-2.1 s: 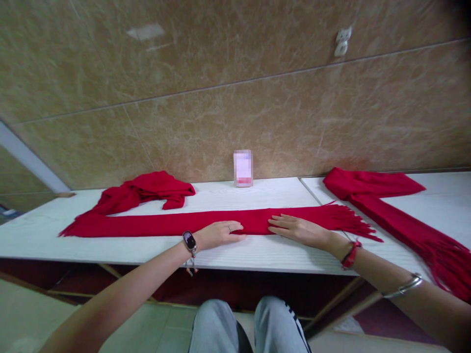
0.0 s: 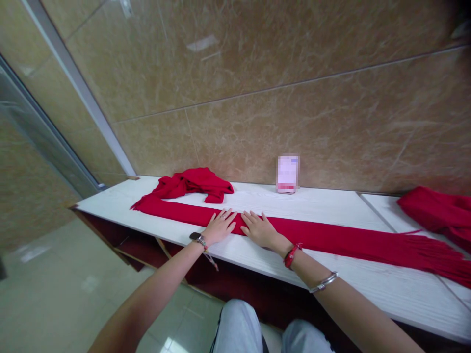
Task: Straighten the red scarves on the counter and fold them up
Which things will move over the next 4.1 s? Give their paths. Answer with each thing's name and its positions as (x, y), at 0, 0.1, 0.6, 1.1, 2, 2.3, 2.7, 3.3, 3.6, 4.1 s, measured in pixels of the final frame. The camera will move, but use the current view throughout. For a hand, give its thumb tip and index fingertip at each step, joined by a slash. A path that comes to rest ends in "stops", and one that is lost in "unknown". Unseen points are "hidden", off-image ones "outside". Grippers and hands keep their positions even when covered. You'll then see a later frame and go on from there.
long red fringed scarf: (249, 224) (248, 223) (245, 225) (242, 225) stops
left hand: (236, 223)/(237, 213) (231, 223)/(233, 213) (209, 220)/(209, 211) (185, 217)/(185, 208) (194, 224)/(200, 223) (192, 222)/(198, 220) (192, 224)/(196, 225) (191, 223)/(193, 230) (210, 223)/(215, 215) (208, 227)/(215, 216)
right hand: (241, 227)/(240, 215) (242, 228)/(241, 216) (228, 225)/(228, 214) (213, 223)/(214, 212) (211, 227)/(210, 227) (219, 224)/(219, 227) (221, 229)/(220, 230) (222, 234)/(217, 235) (222, 233)/(215, 233) (231, 236)/(227, 222)

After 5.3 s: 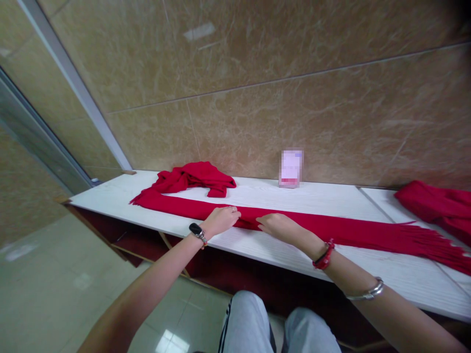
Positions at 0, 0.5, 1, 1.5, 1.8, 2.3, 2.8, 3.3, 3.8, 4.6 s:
long red fringed scarf: (249, 218) (248, 219) (248, 218) (248, 218) (248, 218) (248, 218) (250, 218) (258, 217) (263, 217) (268, 217)
left hand: (235, 218)/(236, 219) (236, 219)/(236, 220) (235, 218)/(235, 220) (232, 225)/(234, 225) (230, 222)/(233, 222) (231, 224)/(240, 221) (238, 229)/(245, 219) (246, 217)/(249, 207) (262, 214)/(265, 205) (306, 231)/(307, 227)
right hand: (259, 225)/(258, 225) (261, 222)/(262, 225) (266, 222)/(262, 224) (274, 228)/(271, 229) (276, 227)/(272, 229) (280, 232)/(270, 228) (265, 238)/(259, 222) (286, 227)/(281, 215) (373, 232)/(365, 219) (341, 238)/(332, 234)

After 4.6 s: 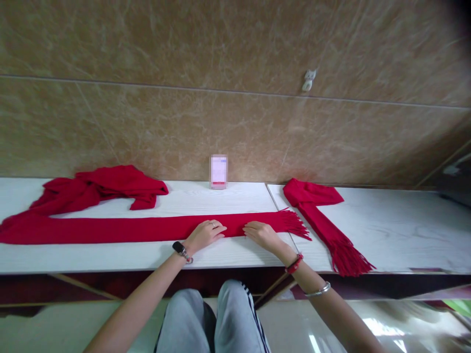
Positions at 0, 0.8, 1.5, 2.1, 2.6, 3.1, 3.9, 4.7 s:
left hand: (223, 234)/(225, 229) (222, 234)/(225, 228) (219, 230)/(227, 229) (220, 235)/(223, 236) (219, 235)/(226, 234) (220, 237)/(227, 238) (233, 232)/(236, 219) (234, 233)/(234, 217)
right hand: (246, 233)/(242, 230) (251, 230)/(248, 233) (249, 228)/(245, 227) (250, 232)/(244, 230) (250, 234)/(243, 230) (250, 236)/(243, 234) (256, 225)/(254, 217) (277, 220)/(275, 211)

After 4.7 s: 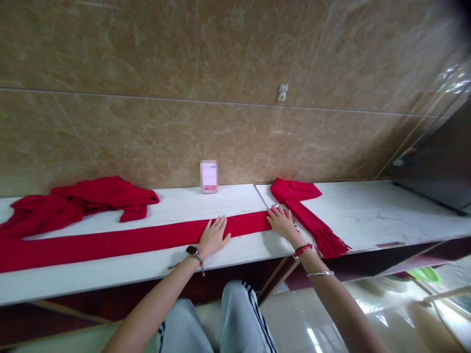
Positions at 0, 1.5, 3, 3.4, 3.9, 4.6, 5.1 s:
long red fringed scarf: (183, 233) (161, 244) (155, 245) stops
left hand: (230, 235)/(228, 220) (43, 272)/(60, 264) (27, 271)/(41, 267) (18, 279)/(36, 267) (71, 262)/(71, 248) (79, 256)/(81, 242) unknown
right hand: (268, 219)/(265, 211) (102, 261)/(106, 261) (106, 259)/(104, 260) (107, 267)/(94, 265) (86, 266)/(91, 250) (87, 265)/(93, 250) (98, 254)/(102, 241)

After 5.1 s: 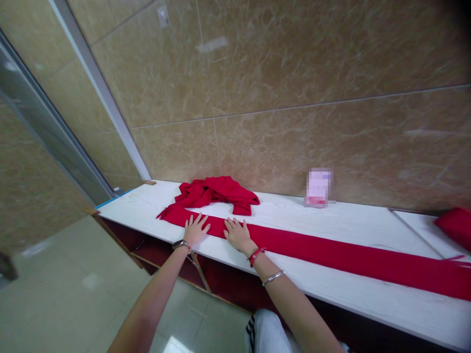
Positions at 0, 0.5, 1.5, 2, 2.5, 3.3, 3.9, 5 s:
long red fringed scarf: (262, 238) (279, 239) (297, 240) (295, 240) (294, 239) (277, 243) (271, 243) (278, 242)
right hand: (225, 231)/(225, 221) (342, 255)/(332, 242) (438, 261)/(426, 246) (354, 252)/(345, 237) (424, 260)/(415, 247) (304, 250)/(298, 235) (224, 235)/(221, 226) (289, 243)/(280, 231)

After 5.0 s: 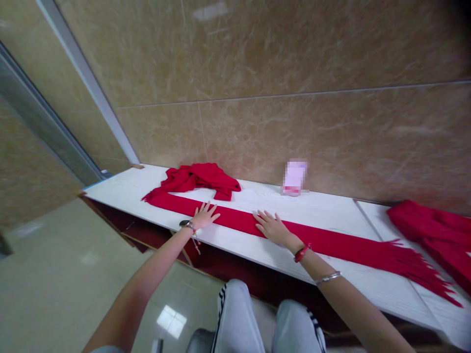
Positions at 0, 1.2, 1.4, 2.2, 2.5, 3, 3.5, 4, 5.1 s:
long red fringed scarf: (250, 225) (265, 225) stops
left hand: (220, 215)/(217, 206) (224, 214)/(222, 204) (229, 215)/(226, 205) (266, 232)/(273, 232) (266, 234)/(272, 235) (267, 239)/(272, 238) (268, 234)/(273, 234) (271, 239)/(273, 240) (276, 234)/(281, 225)
right hand: (258, 226)/(253, 215) (308, 236)/(303, 222) (300, 238)/(294, 224) (307, 244)/(299, 239) (307, 244)/(299, 239) (307, 247)/(298, 242) (311, 244)/(303, 241) (311, 250)/(299, 244) (377, 245)/(369, 231)

